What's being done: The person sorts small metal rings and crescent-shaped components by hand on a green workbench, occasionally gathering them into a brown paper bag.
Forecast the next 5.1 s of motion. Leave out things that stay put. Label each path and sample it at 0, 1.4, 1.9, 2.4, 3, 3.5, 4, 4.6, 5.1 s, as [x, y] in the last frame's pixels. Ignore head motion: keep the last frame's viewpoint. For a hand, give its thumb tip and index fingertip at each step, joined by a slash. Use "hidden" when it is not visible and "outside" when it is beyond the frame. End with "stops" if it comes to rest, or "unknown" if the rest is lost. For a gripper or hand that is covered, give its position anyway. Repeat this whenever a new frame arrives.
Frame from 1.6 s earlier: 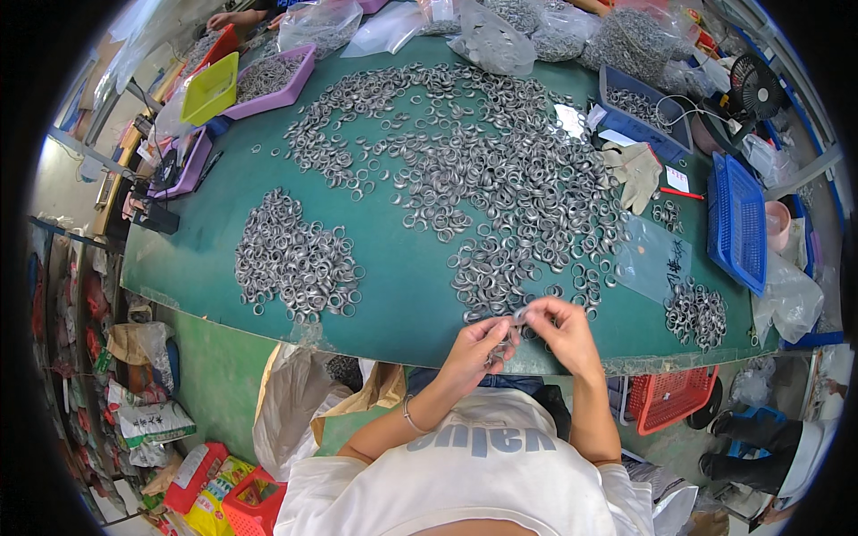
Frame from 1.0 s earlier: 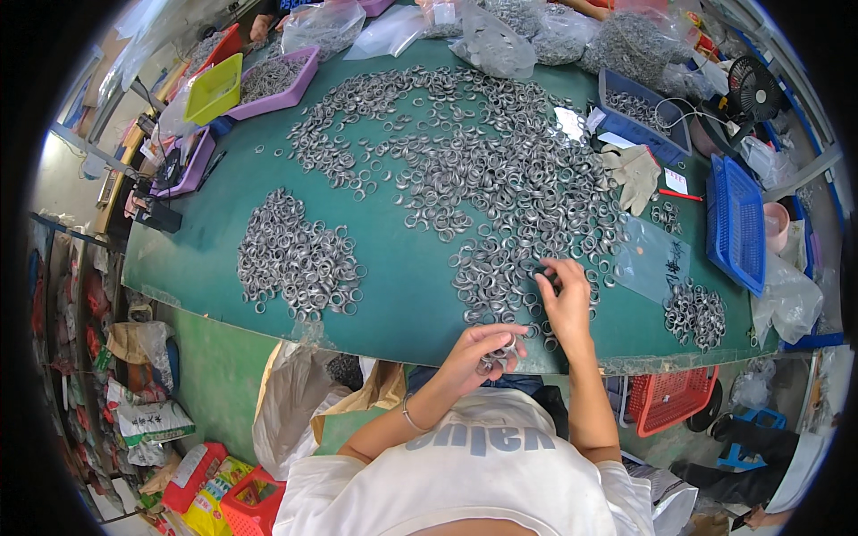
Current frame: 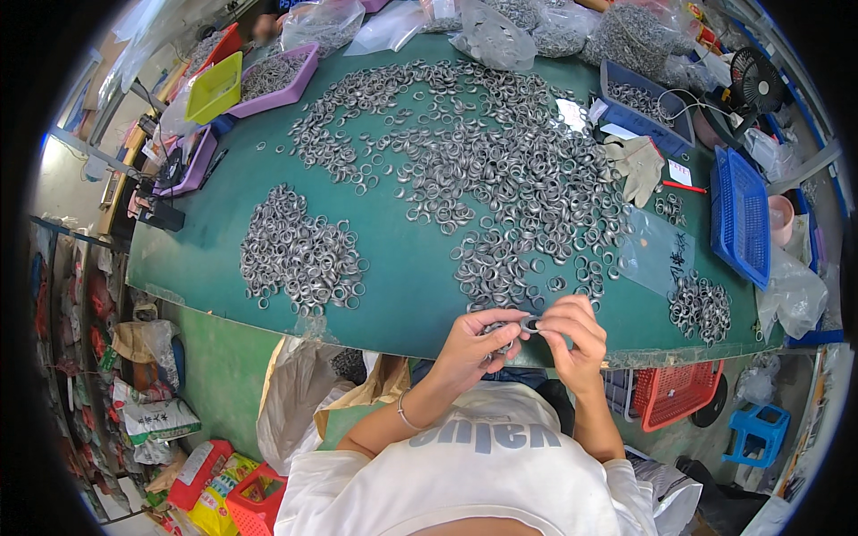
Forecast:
handful of small metal rings: [497, 343] [503, 355] [506, 348] [506, 346] [507, 339] [484, 320] [475, 328] [482, 340] [482, 349]
small metal ring: [530, 324] [536, 361] [542, 353] [546, 351] [549, 341] [571, 262] hidden hidden hidden
left hand: [513, 327]/[523, 315] [530, 360]/[534, 354] [528, 351]/[536, 343] [531, 353]/[539, 346] [534, 346]/[538, 339] [504, 310]/[512, 297] [493, 314]/[497, 299] [481, 309]/[496, 318] [493, 319]/[506, 320]
right hand: [541, 329]/[540, 324] [544, 354]/[535, 340] [538, 362]/[551, 339] [542, 360]/[550, 341] [542, 354]/[551, 332] [574, 261]/[569, 261] [557, 212]/[557, 193] [518, 294]/[523, 258] [554, 294]/[554, 286]

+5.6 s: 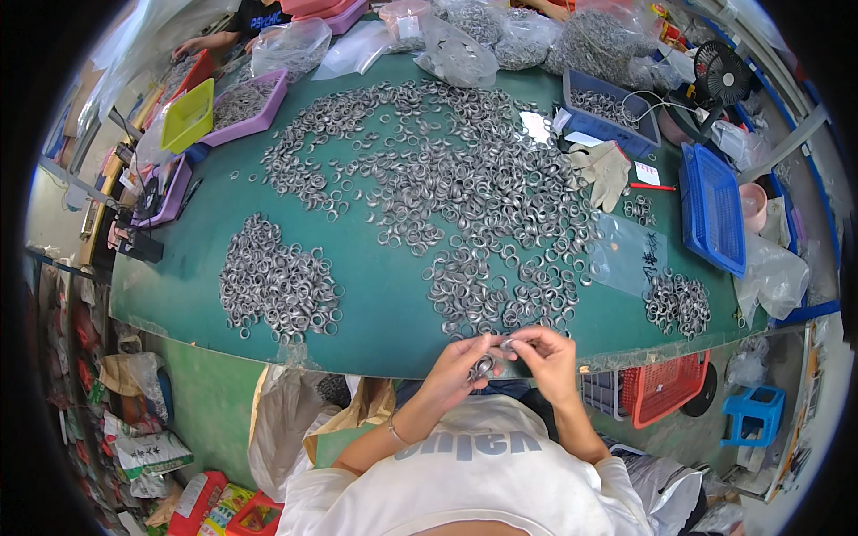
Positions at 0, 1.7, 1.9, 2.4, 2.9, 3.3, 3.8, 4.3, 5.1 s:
handful of small metal rings: [480, 367] [475, 367] [480, 362] [474, 353] [476, 352] [460, 341] hidden hidden hidden
left hand: [493, 341]/[507, 339] [488, 343]/[499, 337] [489, 337]/[500, 330] [484, 330]/[492, 318] [485, 337]/[495, 320] [469, 326]/[474, 312] [303, 271]/[302, 264] [304, 275]/[297, 264] [433, 354]/[446, 345]
right hand: [513, 344]/[511, 338] [530, 285]/[533, 279] [522, 310]/[526, 305] [531, 302]/[532, 290] [544, 280]/[544, 274] [528, 302]/[527, 297] [527, 311]/[529, 307] [529, 311]/[529, 307] [466, 316]/[466, 308]

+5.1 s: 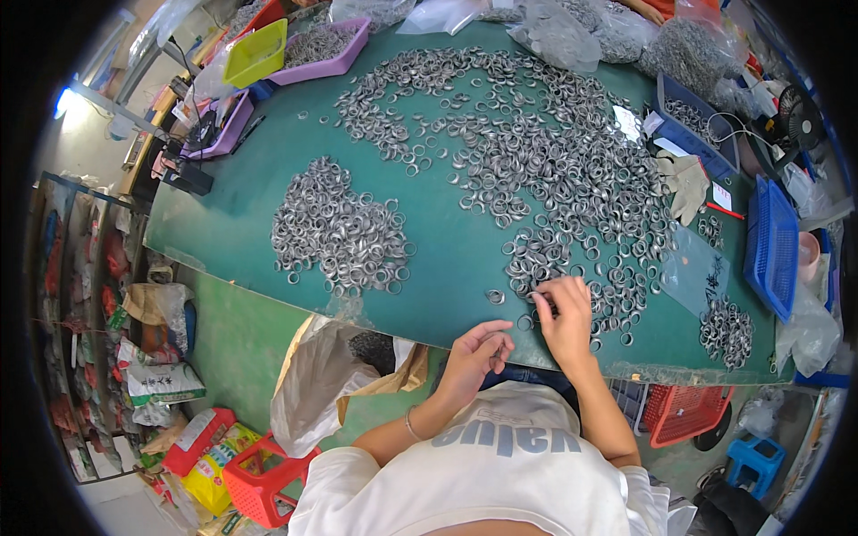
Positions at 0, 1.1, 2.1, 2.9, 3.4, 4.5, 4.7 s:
handful of small metal rings: hidden [517, 342] [514, 358] [508, 349] [527, 358] [533, 342] [531, 352]
left hand: [497, 333]/[511, 326] [520, 323]/[539, 325] [527, 335]/[544, 334] [518, 328]/[533, 322] [539, 336]/[553, 330] [548, 326]/[556, 327] [544, 328]/[554, 334]
right hand: [537, 300]/[540, 292] [544, 316]/[549, 305] [551, 285]/[554, 277] [684, 311]/[690, 305] [608, 287]/[614, 285] [559, 330]/[560, 330] [581, 298]/[584, 294]

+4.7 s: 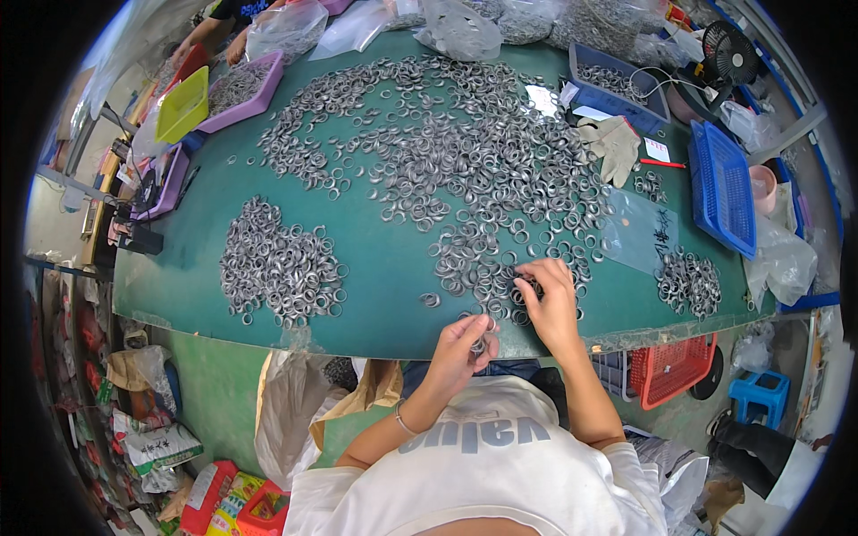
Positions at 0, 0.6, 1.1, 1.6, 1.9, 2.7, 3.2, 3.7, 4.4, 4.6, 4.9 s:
left hand: [485, 320]/[499, 324] [487, 319]/[500, 312] [478, 323]/[490, 312] [481, 321]/[493, 311] [484, 329]/[496, 318] [481, 324]/[491, 317] [483, 318]/[492, 313] [474, 321]/[488, 325] [483, 324]/[494, 314] stops
right hand: [519, 283]/[521, 278] [505, 316]/[507, 309] [516, 291]/[512, 290] [511, 289]/[511, 281] [512, 294]/[510, 292] [511, 291]/[513, 287] [498, 322]/[498, 321] [503, 292]/[506, 285] [507, 276]/[510, 275] [506, 306]/[500, 306] [505, 295]/[507, 280]

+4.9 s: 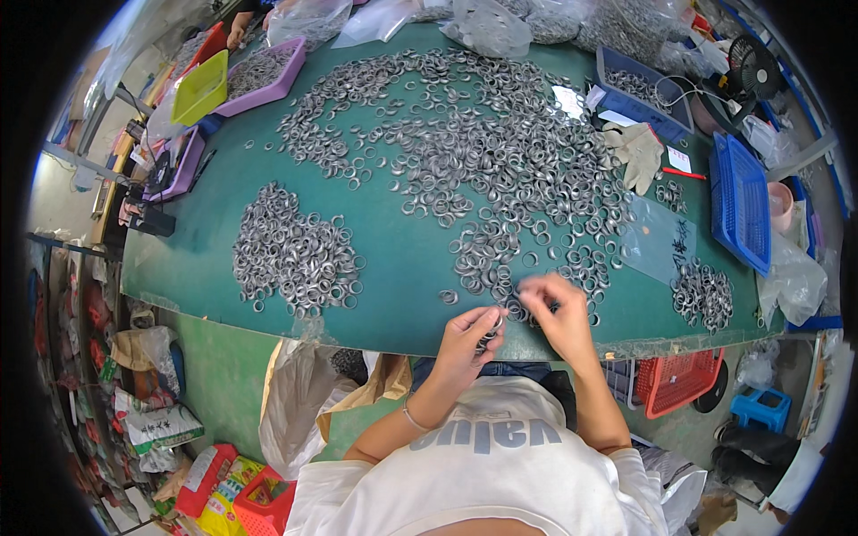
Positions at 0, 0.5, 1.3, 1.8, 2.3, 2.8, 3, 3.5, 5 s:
handful of small metal rings: [487, 340] [483, 354] [484, 352] [487, 350] [492, 359] [487, 351] [488, 356] [489, 357] [507, 355]
left hand: [494, 314]/[507, 312] [492, 326]/[505, 326] [494, 330]/[505, 332] [496, 329]/[508, 332] [503, 336]/[513, 337] [495, 325]/[499, 338] [498, 327]/[503, 341] [503, 335]/[513, 324] [513, 327]/[524, 333]
right hand: [525, 296]/[528, 282] [516, 283]/[519, 266] [530, 250]/[535, 250] [704, 290]/[711, 287] [552, 241]/[571, 208] [528, 316]/[531, 283] [560, 251]/[566, 232] [553, 295]/[546, 292] [526, 336]/[528, 330]

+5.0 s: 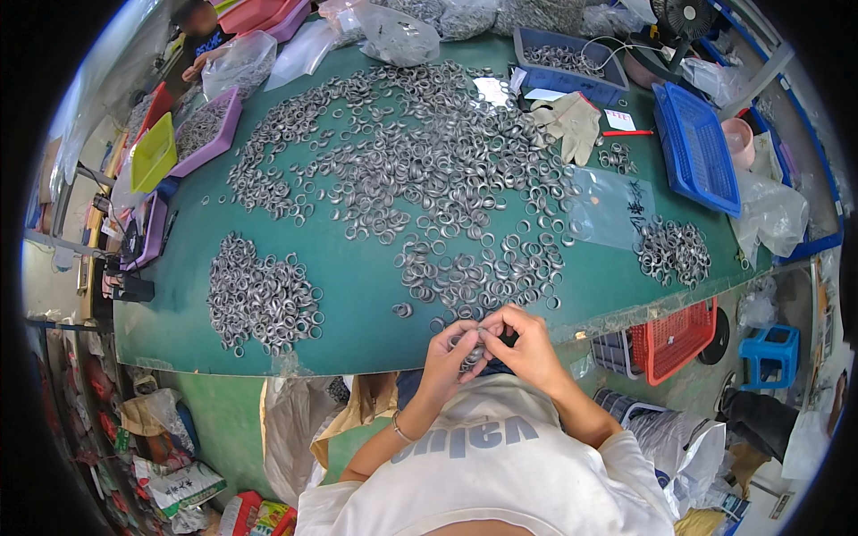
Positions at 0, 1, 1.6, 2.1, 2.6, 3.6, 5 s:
handful of small metal rings: [471, 355] [467, 352] [465, 353] [466, 355] [462, 344] [453, 348] [454, 340]
small metal ring: hidden hidden [517, 300] [494, 305] [480, 318] [491, 335] [490, 327]
left hand: [470, 328]/[484, 330] [479, 335]/[489, 321] [468, 329]/[480, 327] [470, 329]/[485, 330] [465, 319]/[483, 307] [481, 350]/[486, 320] [480, 341]/[486, 319]
right hand: [484, 333]/[485, 327] [504, 320]/[498, 318] [513, 308]/[516, 299] [501, 316]/[505, 308] [492, 331]/[492, 322] [495, 344]/[493, 339] [498, 343]/[490, 328]

